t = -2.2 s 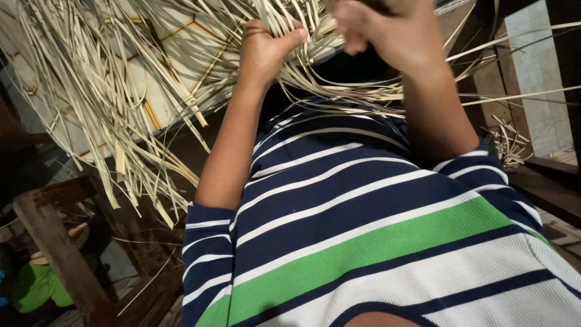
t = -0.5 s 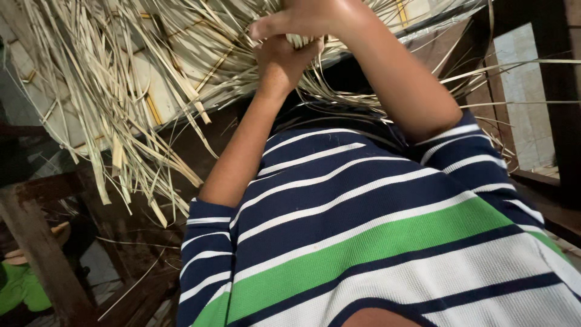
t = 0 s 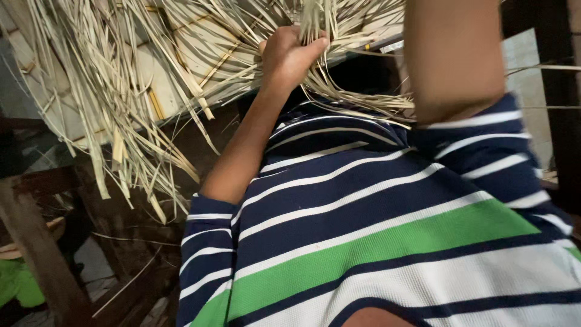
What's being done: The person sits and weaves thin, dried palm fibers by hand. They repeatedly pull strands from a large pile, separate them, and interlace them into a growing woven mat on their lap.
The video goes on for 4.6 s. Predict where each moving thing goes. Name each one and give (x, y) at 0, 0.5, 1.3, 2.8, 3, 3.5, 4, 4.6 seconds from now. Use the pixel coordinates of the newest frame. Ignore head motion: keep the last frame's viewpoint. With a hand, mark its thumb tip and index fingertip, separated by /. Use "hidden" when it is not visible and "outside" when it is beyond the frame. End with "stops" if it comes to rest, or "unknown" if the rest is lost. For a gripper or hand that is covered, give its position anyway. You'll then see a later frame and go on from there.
woven palm fiber mat with loose ends: (304, 20) (305, 24) (300, 23) (301, 21) (297, 22) (292, 26) (303, 27) (298, 40)
left hand: (327, 44)/(323, 40) (329, 39)/(303, 58) (317, 34)/(300, 36) unknown

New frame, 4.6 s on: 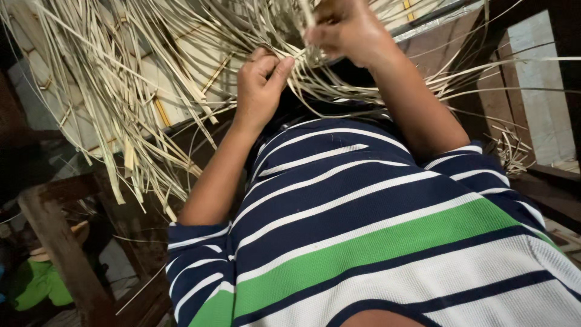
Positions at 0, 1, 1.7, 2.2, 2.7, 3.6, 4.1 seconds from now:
woven palm fiber mat with loose ends: (292, 38) (299, 41) (308, 37) (315, 38) (321, 62) (315, 49) (327, 45)
left hand: (292, 60)/(275, 87) (312, 72)/(314, 75) (318, 73)/(317, 81) (323, 77)/(322, 73) (335, 86)/(340, 80) (332, 92)/(338, 94) (338, 87)/(338, 98)
right hand: (306, 39)/(302, 11) (317, 60)/(310, 32) (346, 38)/(336, 21) (351, 34)/(347, 33) (306, 26)/(296, 36) (341, 33)/(349, 47) (356, 40)/(361, 37)

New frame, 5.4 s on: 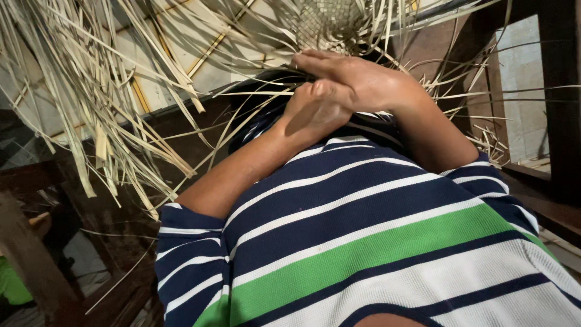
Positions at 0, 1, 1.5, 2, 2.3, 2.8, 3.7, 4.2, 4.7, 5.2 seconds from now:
woven palm fiber mat with loose ends: (325, 25) (328, 35) (328, 36) (328, 30) (330, 37) (331, 37) (310, 6) (309, 3) (309, 4) (302, 8)
left hand: (349, 95)/(353, 84) (337, 87)/(335, 102) (338, 81)/(339, 84) (343, 100)/(341, 102) (335, 93)/(335, 101) (338, 79)/(338, 83) (292, 15)/(284, 36) (296, 17)/(283, 42) (292, 21)/(288, 38) (291, 26)/(298, 25)

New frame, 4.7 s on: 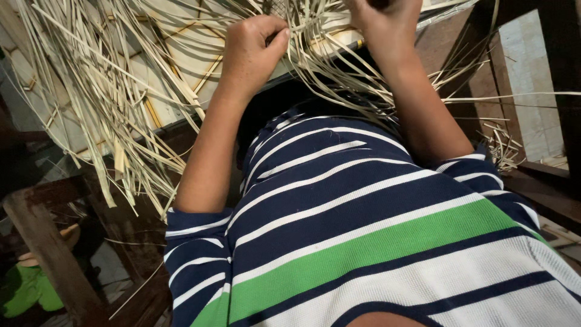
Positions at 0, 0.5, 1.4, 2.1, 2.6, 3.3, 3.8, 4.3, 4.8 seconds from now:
left hand: (284, 32)/(280, 48) (282, 36)/(289, 35) (301, 41)/(289, 50) (303, 43)/(299, 48) (304, 46)/(301, 50) (308, 43)/(302, 49) (312, 36)/(307, 45) (307, 37)/(307, 41) (302, 33)/(302, 46)
right hand: outside/(341, 2) (304, 34)/(305, 41) (313, 33)/(308, 38) (309, 34)/(307, 27) (306, 46)/(308, 35) (324, 21)/(327, 39) unknown

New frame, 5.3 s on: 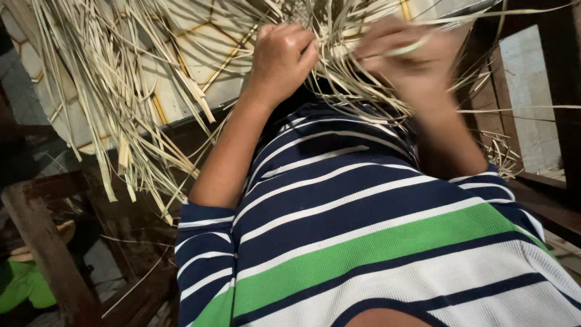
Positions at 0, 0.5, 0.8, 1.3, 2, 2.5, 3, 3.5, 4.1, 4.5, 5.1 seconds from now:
woven palm fiber mat with loose ends: (301, 16) (311, 19) (309, 17) (313, 21) (309, 19) (306, 19) (304, 20) (307, 17) (303, 17) stops
left hand: (313, 42)/(309, 56) (316, 39)/(316, 32) (318, 46)/(321, 43) (318, 53)/(320, 47) (312, 50)/(307, 53) (312, 48)/(312, 48) (310, 47)/(314, 40) (310, 49)/(315, 42) (304, 49)/(308, 55) (309, 44)/(305, 48) (303, 46)/(306, 40)
right hand: (356, 70)/(358, 62) (331, 74)/(322, 70) (321, 72)/(322, 86) (338, 29)/(335, 39) (333, 50)/(331, 46) (329, 68)/(330, 72) (347, 48)/(351, 56) (321, 73)/(321, 75) (329, 16)/(321, 20) (349, 16)/(362, 32) (322, 64)/(321, 62)

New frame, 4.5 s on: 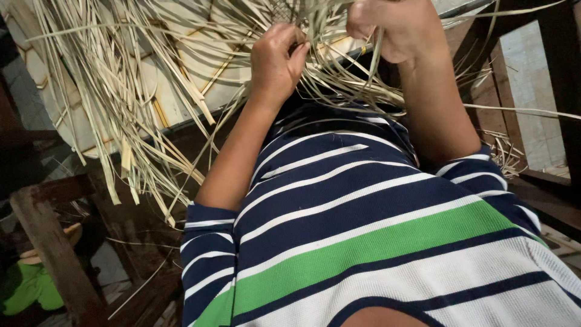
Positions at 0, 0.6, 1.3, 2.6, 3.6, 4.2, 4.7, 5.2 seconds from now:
left hand: (307, 43)/(303, 47) (301, 45)/(303, 39) (299, 43)/(302, 37) (299, 46)/(299, 34) (293, 40)/(298, 37) (300, 49)/(301, 44) (297, 51)/(305, 48) (302, 48)/(302, 43)
right hand: (345, 14)/(358, 29) (319, 63)/(319, 60) (320, 70)/(316, 76) (325, 49)/(326, 40) (329, 59)/(326, 49) (312, 56)/(312, 67) (314, 54)/(316, 43) (309, 65)/(308, 67)

